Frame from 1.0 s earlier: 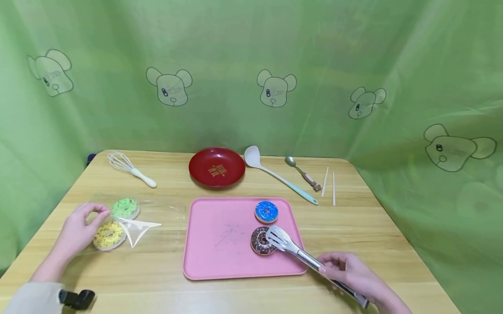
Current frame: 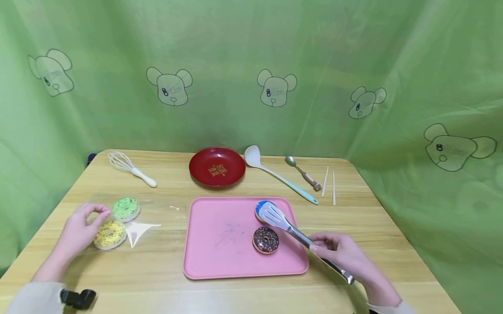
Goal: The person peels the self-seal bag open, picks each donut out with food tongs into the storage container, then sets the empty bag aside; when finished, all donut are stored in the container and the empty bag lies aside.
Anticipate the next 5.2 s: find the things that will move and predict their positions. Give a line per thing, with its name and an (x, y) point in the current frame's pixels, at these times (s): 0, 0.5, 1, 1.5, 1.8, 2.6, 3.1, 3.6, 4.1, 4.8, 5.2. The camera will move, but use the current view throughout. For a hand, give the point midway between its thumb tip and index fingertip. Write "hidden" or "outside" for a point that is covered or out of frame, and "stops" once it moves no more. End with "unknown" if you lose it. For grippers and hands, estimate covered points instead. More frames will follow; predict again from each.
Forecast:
metal food tongs: (302, 239) (271, 236) (225, 233) (195, 232) (180, 227) (167, 220) (163, 220) (166, 217) (165, 217) (186, 221) (205, 227)
green frosted donut: (126, 209) (126, 209) (126, 209) (126, 209) (126, 209) (126, 209) (121, 211) (121, 210) (122, 209) (136, 208) (156, 212)
right hand: (322, 243) (288, 237) (243, 235) (213, 234) (200, 228) (185, 223) (183, 221) (188, 218) (185, 217) (204, 223) (224, 228)

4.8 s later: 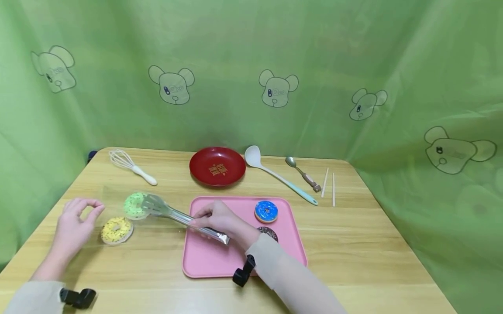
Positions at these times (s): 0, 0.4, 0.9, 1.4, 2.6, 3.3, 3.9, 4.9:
metal food tongs: (186, 220) (205, 225) (241, 226) (265, 227) (273, 221) (225, 224) (198, 230) (159, 232)
green frosted donut: (137, 206) (156, 209) (193, 209) (217, 211) (221, 214) stops
right hand: (203, 222) (223, 227) (259, 228) (282, 229) (288, 222) (241, 227) (216, 232) (181, 231)

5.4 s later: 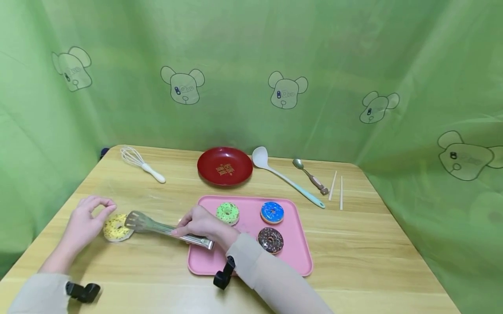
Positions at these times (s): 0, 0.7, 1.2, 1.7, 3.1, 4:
metal food tongs: (169, 231) (187, 226) (207, 229) (235, 236) (269, 253) (334, 240)
yellow frosted donut: (119, 228) (136, 219) (156, 217) (180, 222) (212, 241) (212, 242)
right hand: (188, 231) (207, 227) (226, 229) (253, 236) (287, 252) (348, 241)

